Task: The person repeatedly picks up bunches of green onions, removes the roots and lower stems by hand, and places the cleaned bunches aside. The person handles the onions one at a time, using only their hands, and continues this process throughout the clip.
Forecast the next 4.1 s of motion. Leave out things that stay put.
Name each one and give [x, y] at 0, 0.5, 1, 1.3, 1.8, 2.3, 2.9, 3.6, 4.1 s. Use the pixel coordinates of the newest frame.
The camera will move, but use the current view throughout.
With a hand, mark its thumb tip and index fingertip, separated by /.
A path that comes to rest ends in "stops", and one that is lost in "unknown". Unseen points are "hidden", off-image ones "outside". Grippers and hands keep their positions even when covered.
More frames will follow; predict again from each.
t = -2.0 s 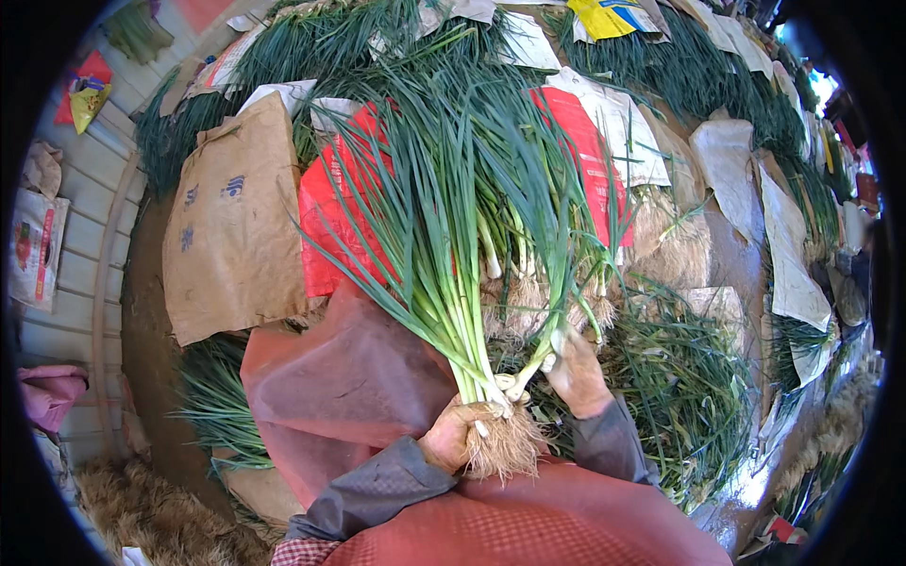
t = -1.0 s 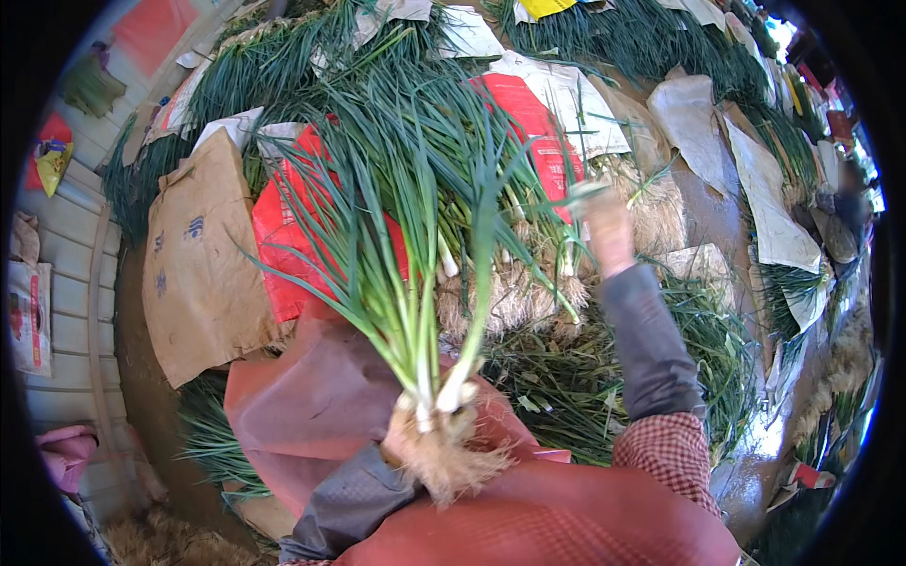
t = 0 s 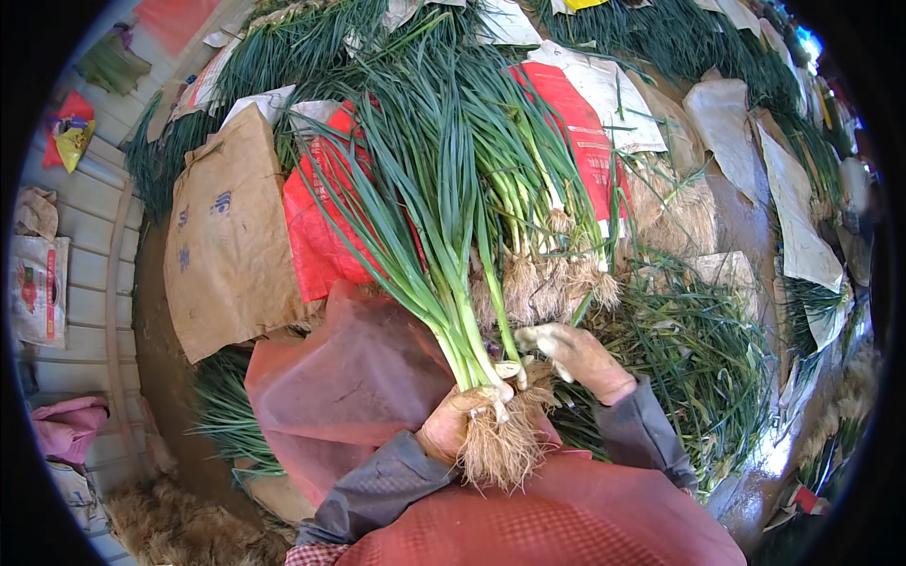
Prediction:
bunch of green onions: [439, 276] [431, 282] [427, 281] [423, 275] [422, 282] [432, 271] [447, 264] [462, 300] [457, 314]
single green onion: [490, 276] [476, 288] [474, 292] [475, 287] [477, 295] [459, 287] [489, 277] [507, 309] [484, 334]
left hand: [498, 391]/[516, 374] [476, 397]/[504, 373] [459, 395]/[492, 376] [453, 392]/[482, 382] [459, 395]/[490, 384] [451, 389]/[475, 385] [475, 391]/[493, 383] [491, 413]/[519, 397] [489, 422]/[521, 405]
right hand: [537, 348]/[527, 331] [603, 342]/[603, 336] [530, 343]/[531, 351] [478, 271]/[476, 265] [645, 468]/[661, 460] [500, 369]/[504, 366] [526, 380]/[526, 369] [533, 438]/[525, 425] [539, 451]/[533, 441]

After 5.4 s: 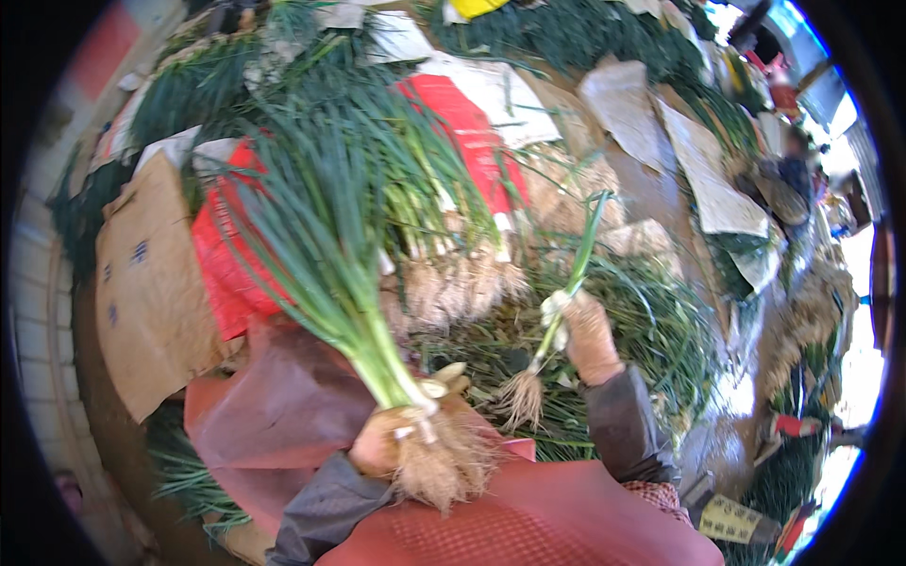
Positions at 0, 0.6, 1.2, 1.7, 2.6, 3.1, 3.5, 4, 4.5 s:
bunch of green onions: [347, 297] [304, 304] [298, 309] [196, 390] [177, 529] [187, 480] stops
single green onion: [566, 297] [425, 310] [436, 319] hidden hidden hidden hidden hidden hidden
left hand: [420, 414]/[445, 387] [420, 410]/[440, 389] [403, 417]/[419, 392] [293, 443]/[314, 379] [252, 485]/[248, 472] [288, 519]/[296, 515] [266, 545]/[264, 540] [247, 532]/[240, 514] [213, 449]/[207, 423]
right hand: [561, 294]/[550, 305] [481, 348]/[472, 349] [526, 407]/[529, 407] [420, 445]/[411, 445] [454, 323]/[450, 315] [562, 440]/[569, 435] [486, 208]/[473, 205] [426, 277]/[432, 232] [455, 224]/[456, 204]

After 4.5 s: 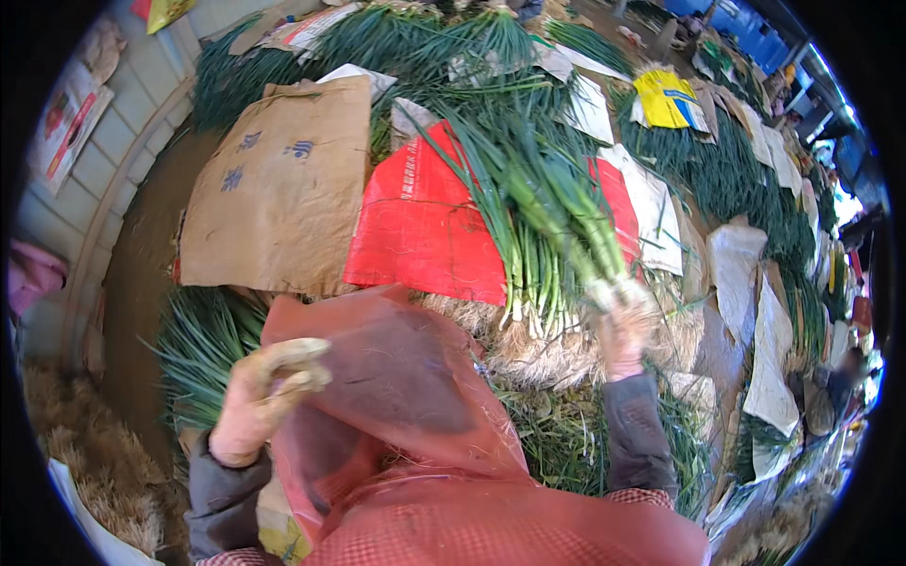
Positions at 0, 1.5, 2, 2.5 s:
single green onion: [566, 241] [517, 310] [506, 314] [489, 311]
left hand: [312, 378]/[320, 351] [520, 428]/[535, 418] [515, 437]/[533, 408] [483, 459]/[509, 416]
right hand: [594, 305]/[603, 290] [523, 402]/[514, 406] [583, 477]/[581, 482] [584, 236]/[581, 239]

